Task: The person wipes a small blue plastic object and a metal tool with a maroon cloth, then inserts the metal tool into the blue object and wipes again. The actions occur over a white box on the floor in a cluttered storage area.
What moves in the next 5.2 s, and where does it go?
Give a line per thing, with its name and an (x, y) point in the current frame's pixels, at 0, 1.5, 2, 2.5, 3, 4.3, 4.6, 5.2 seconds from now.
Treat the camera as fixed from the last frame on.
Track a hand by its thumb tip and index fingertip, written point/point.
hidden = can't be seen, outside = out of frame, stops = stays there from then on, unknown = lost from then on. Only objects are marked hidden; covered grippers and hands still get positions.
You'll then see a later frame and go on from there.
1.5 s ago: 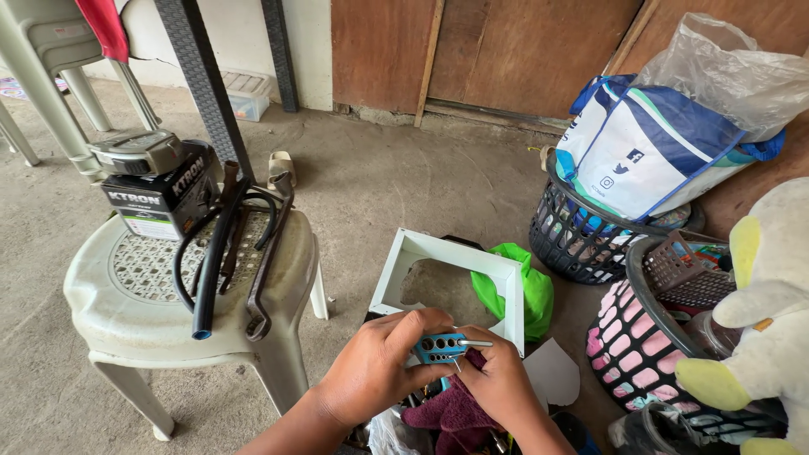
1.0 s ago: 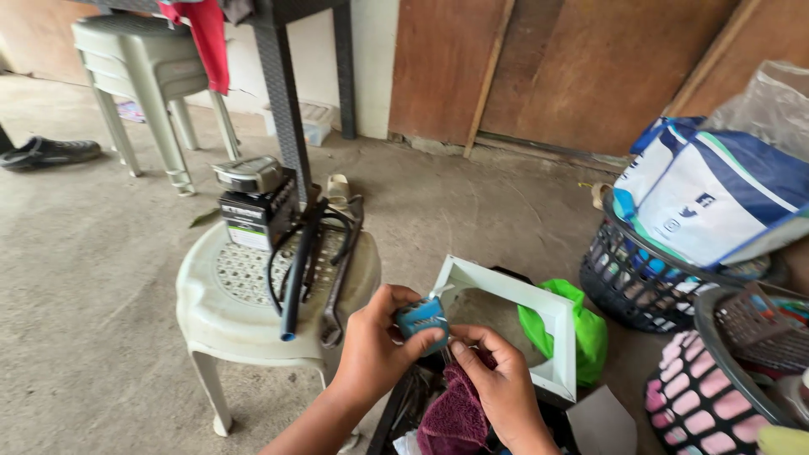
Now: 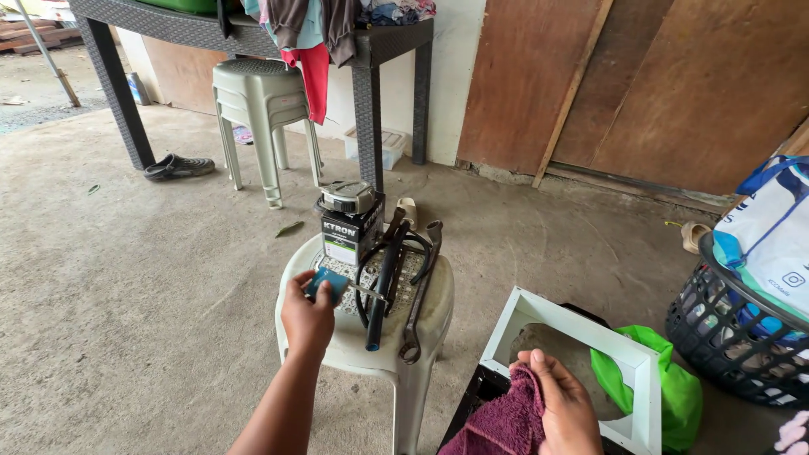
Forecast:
blue hex key holder with keys: (327, 286) hidden hidden (289, 303) stops
maroon cloth: (503, 420) outside outside outside outside outside outside outside
long L-shaped metal hex wrench: hidden hidden hidden (600, 337) outside outside outside outside
left hand: (323, 284)/(309, 276) outside outside (543, 376)/(533, 374) outside outside/(555, 449) outside/(551, 447) outside
right hand: (540, 357)/(524, 359) outside outside outside/(776, 437) outside outside outside/(697, 448) outside/(688, 438)

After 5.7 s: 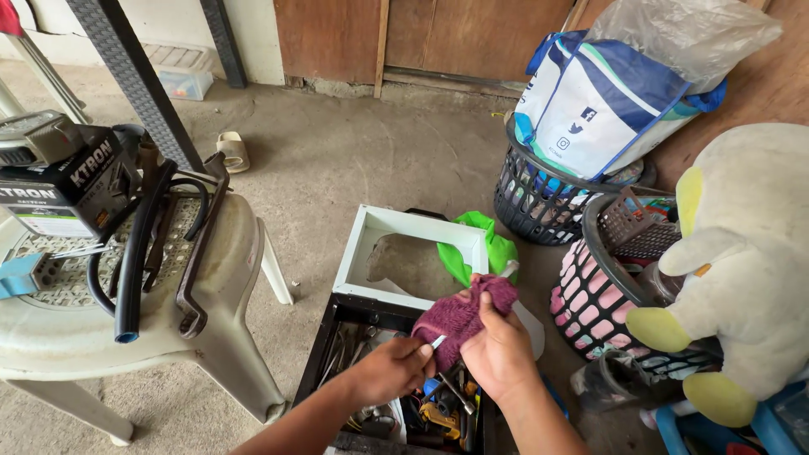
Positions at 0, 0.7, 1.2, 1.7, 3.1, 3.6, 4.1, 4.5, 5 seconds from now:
maroon cloth: (458, 318) (425, 413) (464, 389) (464, 345) (471, 339) (471, 340) (467, 346) (463, 334) (448, 316)
long L-shaped metal hex wrench: (442, 337) (417, 328) (407, 303) (425, 286) (424, 286) (426, 287) (422, 298) (436, 290) (442, 308)
left hand: (431, 345)/(430, 371) (401, 310)/(393, 303) (341, 269)/(337, 293) (352, 284)/(354, 313) (354, 279)/(355, 305) (364, 284)/(366, 311) (362, 298)/(368, 328) (366, 299)/(376, 325) (404, 315)/(410, 349)
right hand: (487, 294)/(476, 279) (425, 349)/(420, 352) (478, 317)/(466, 323) (517, 296)/(494, 285) (520, 290)/(503, 277) (525, 289)/(512, 284) (514, 287)/(500, 283) (514, 292)/(501, 285) (482, 280)/(472, 275)

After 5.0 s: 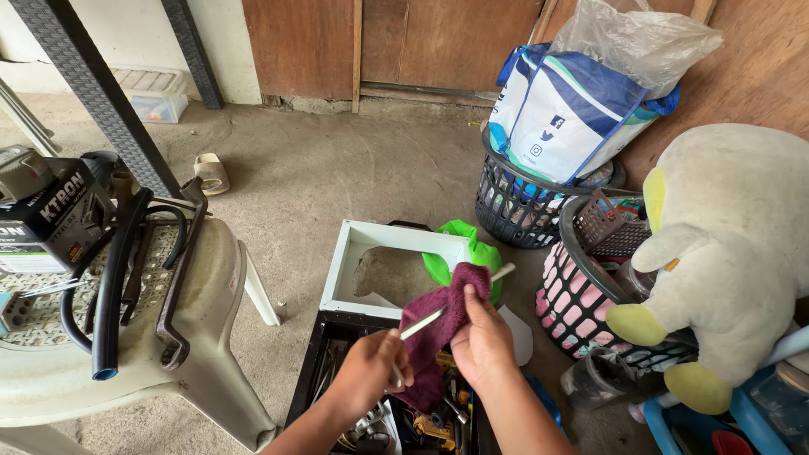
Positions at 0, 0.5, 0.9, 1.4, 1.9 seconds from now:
maroon cloth: (436, 326) (442, 331) (424, 349) (469, 324) (453, 334)
long L-shaped metal hex wrench: (430, 318) (435, 338) (422, 339) (432, 341) (442, 332)
left hand: (393, 328)/(400, 362) (414, 355)/(405, 389) (407, 351)/(400, 386) (397, 348)/(387, 382) (392, 349)/(383, 383)
right hand: (467, 289)/(457, 284) (484, 284)/(472, 284) (463, 297)/(449, 297) (518, 283)/(502, 278) (526, 283)/(498, 276)

